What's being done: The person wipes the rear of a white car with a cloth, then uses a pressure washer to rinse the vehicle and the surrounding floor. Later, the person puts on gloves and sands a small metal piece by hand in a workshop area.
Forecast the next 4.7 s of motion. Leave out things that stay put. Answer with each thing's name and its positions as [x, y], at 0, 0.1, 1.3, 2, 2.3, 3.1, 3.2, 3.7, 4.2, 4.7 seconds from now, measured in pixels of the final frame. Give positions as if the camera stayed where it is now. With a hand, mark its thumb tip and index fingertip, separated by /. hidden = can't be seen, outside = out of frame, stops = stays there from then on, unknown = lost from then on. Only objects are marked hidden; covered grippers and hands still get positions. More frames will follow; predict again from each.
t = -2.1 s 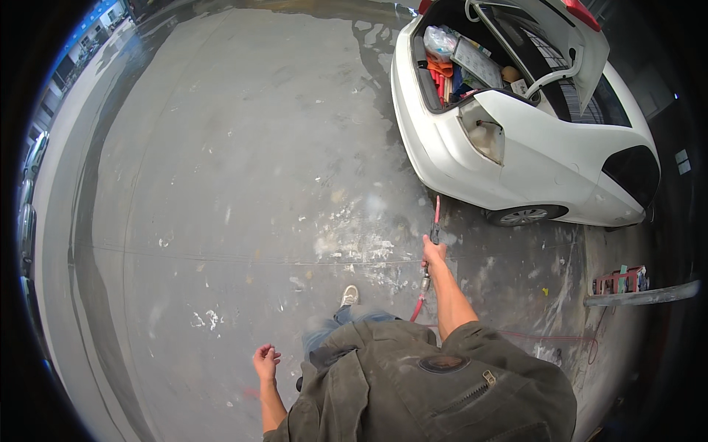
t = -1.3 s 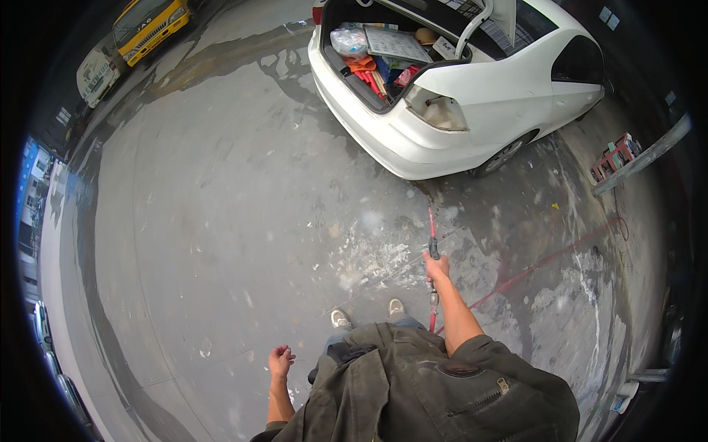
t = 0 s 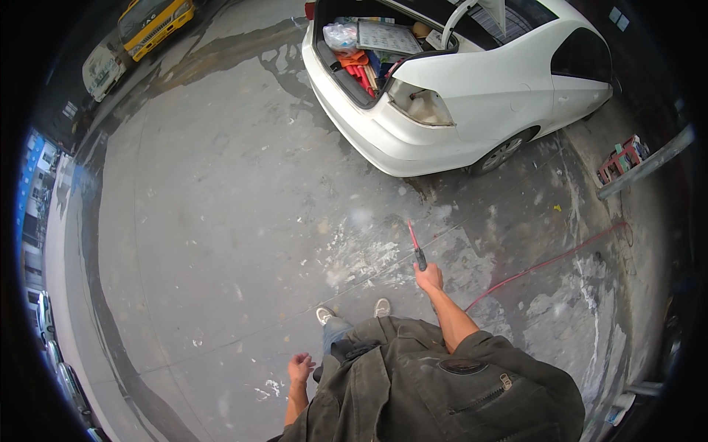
black air blow gun with red nozzle: [419, 256] [419, 255] [469, 264] [453, 281] [383, 278] [288, 198] [283, 183] [293, 185] [294, 254] [309, 273]
red air hose: [520, 274] [519, 274] [450, 332] [420, 340] [365, 344] [279, 260] [275, 247] [278, 252] [330, 296] [358, 307]
left hand: [309, 356]/[306, 354] [309, 356]/[307, 353] [301, 347]/[299, 343] [277, 346]/[277, 342] [241, 348]/[242, 346] [215, 337]/[216, 336] [209, 327]/[210, 326] [185, 286]/[187, 285] [186, 316]/[188, 315] [191, 291]/[192, 289]
right hand: [414, 264]/[421, 272] [413, 264]/[420, 270] [459, 265]/[459, 276] [442, 281]/[440, 292] [373, 280]/[373, 290] [282, 202]/[282, 212] [278, 189]/[278, 199] [287, 192]/[287, 202] [284, 258]/[294, 267] [300, 280]/[312, 288]

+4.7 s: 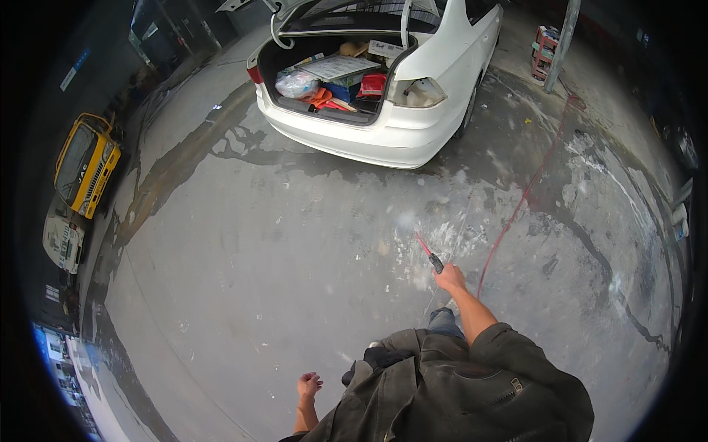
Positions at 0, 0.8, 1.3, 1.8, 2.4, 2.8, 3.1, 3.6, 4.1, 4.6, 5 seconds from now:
black air blow gun with red nozzle: [436, 262] [509, 255] [543, 206] [583, 167] [668, 154] [669, 158] [663, 169] [663, 141] [656, 119] [649, 109] [627, 72]
red air hose: [492, 252] [535, 216] [557, 173] [620, 199] [634, 158] [635, 139] [632, 130] [643, 134] [641, 113] [633, 100] [618, 79]
left hand: [316, 375]/[315, 373] [427, 270]/[424, 269] [484, 214]/[482, 214] [542, 180]/[540, 177] [615, 155]/[613, 156] [606, 132]/[602, 132] [609, 115]/[607, 113] [622, 126]/[619, 125] [631, 113]/[628, 112] [616, 94]/[614, 93] [611, 93]/[612, 96]
right hand: [434, 271]/[444, 273] [509, 258]/[512, 264] [546, 209]/[547, 216] [584, 166]/[582, 174] [669, 148]/[665, 146] [671, 157]/[668, 155] [665, 169]/[663, 167] [664, 138]/[661, 138] [656, 117]/[654, 116] [651, 109]/[649, 107] [627, 71]/[626, 70]

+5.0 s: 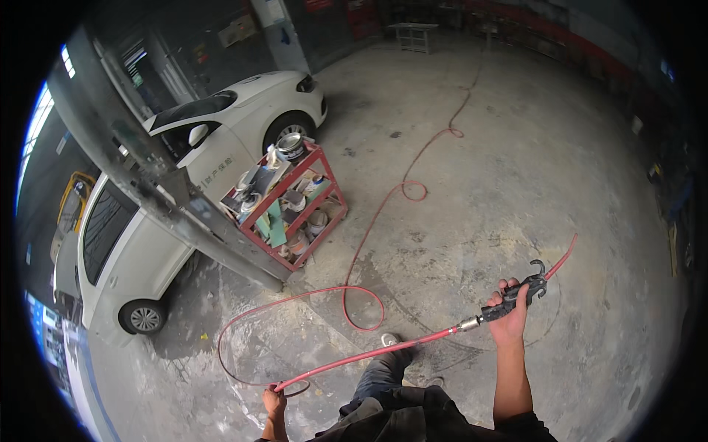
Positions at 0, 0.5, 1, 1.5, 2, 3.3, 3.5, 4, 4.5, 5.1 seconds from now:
black air blow gun with red nozzle: [522, 293] [290, 226] [211, 264] [206, 266] [137, 193] [150, 183] [160, 198] [145, 193] [131, 189] hidden
red air hose: [348, 360] [357, 344] [349, 299] [345, 331] [267, 303] [269, 293] [277, 295] [320, 293] stops
left hand: [284, 385]/[281, 391] [345, 417]/[353, 422] [426, 338]/[432, 337] [396, 367]/[402, 371] [373, 369]/[378, 371] [395, 341]/[398, 343] [397, 343]/[400, 345] [413, 342]/[413, 344] [402, 385]/[398, 382] [362, 234]/[364, 231]
right hand: [526, 287]/[510, 285] [299, 204]/[297, 212] [209, 260]/[208, 269] [201, 260]/[200, 267] [137, 201]/[140, 204] [141, 183]/[142, 177] [156, 202]/[156, 192] [289, 266]/[286, 265] [346, 224]/[345, 224] [496, 163]/[497, 165]

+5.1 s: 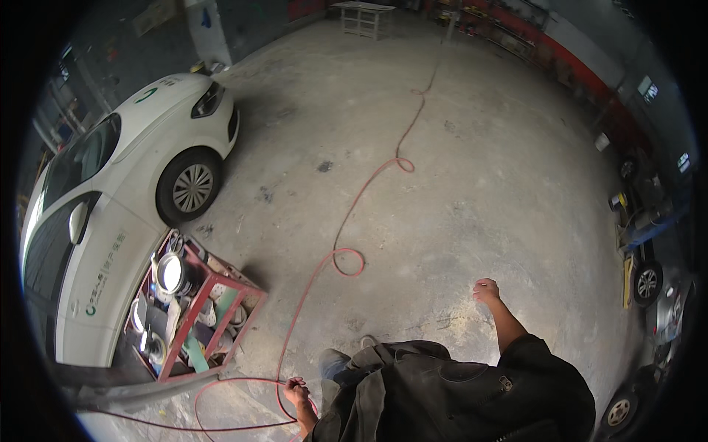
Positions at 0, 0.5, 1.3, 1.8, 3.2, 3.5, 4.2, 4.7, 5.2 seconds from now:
left hand: [294, 386]/[295, 381] [266, 253]/[268, 253] [454, 124]/[451, 123] [474, 100]/[474, 100] [503, 60]/[504, 59] [495, 72]/[493, 73] [485, 50]/[485, 51] [487, 47]/[487, 47] [479, 41]/[478, 42]
right hand: [473, 288]/[473, 287] [488, 288]/[488, 290] [502, 203]/[501, 210] [517, 173]/[514, 177] [538, 104]/[537, 105] [543, 97]/[542, 97] [520, 67]/[519, 69] [519, 63]/[519, 64] [510, 48]/[509, 49]

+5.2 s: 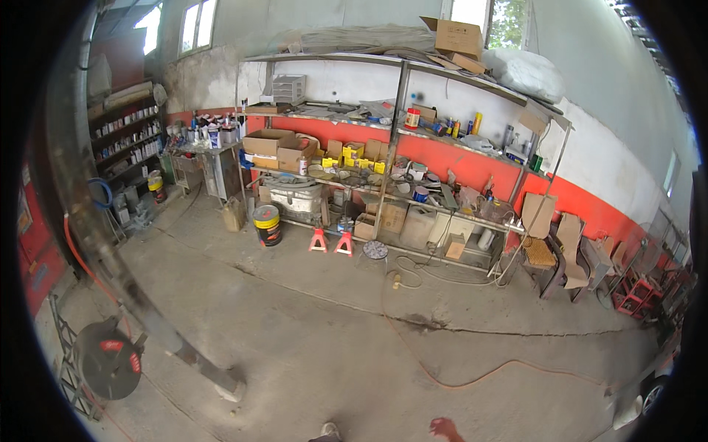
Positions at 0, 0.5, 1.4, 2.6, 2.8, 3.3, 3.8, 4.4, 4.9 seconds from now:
white work gloves with blue cuffs: hidden [387, 125] [387, 125] [351, 159] [350, 161] stops
left hand: outside [279, 333]/[283, 334] [269, 258]/[266, 259] [348, 151]/[347, 148] [346, 155]/[346, 153] [342, 152]/[346, 157] [336, 150]/[336, 152] [335, 154]/[338, 157] [333, 153]/[331, 153]
right hand: [431, 424]/[428, 421] [426, 362]/[425, 365] [378, 148]/[380, 147] [350, 152]/[353, 149] [350, 157]/[353, 154] [350, 162]/[350, 158] [344, 159]/[342, 158] [347, 155]/[340, 159] [356, 172]/[356, 172]

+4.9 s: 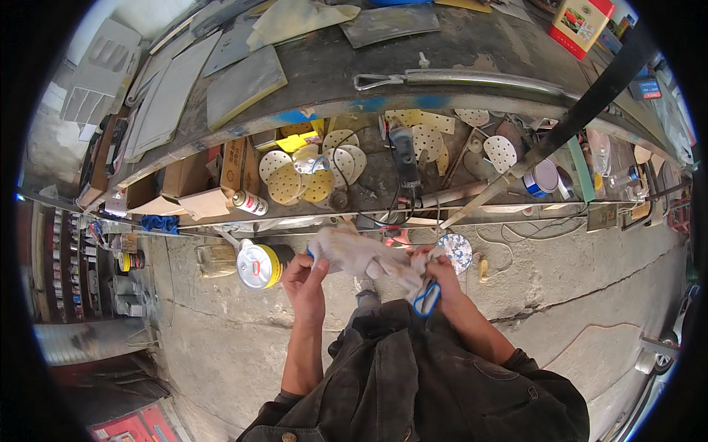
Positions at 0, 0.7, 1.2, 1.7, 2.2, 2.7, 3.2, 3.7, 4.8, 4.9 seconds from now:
white work gloves with blue cuffs: [376, 265] [384, 249] [388, 253] [371, 261] [404, 266] [439, 256] [463, 257] [446, 260] [369, 275] [364, 275]
left hand: [320, 262]/[313, 272] [347, 292]/[335, 294] [343, 294]/[335, 290] [366, 298]/[374, 285] [372, 299]/[378, 292] [373, 253]/[379, 249] [449, 228]/[460, 236] [441, 225]/[450, 230] [388, 262]/[400, 244] [380, 261]/[391, 241]
right hand: [423, 266]/[418, 251] [415, 224]/[412, 214] [396, 233]/[397, 228] [378, 293]/[379, 279] [378, 285]/[387, 281] [378, 279]/[385, 271] [412, 286]/[421, 283] [390, 298]/[397, 292] [416, 55]/[408, 28] [408, 44]/[396, 15]

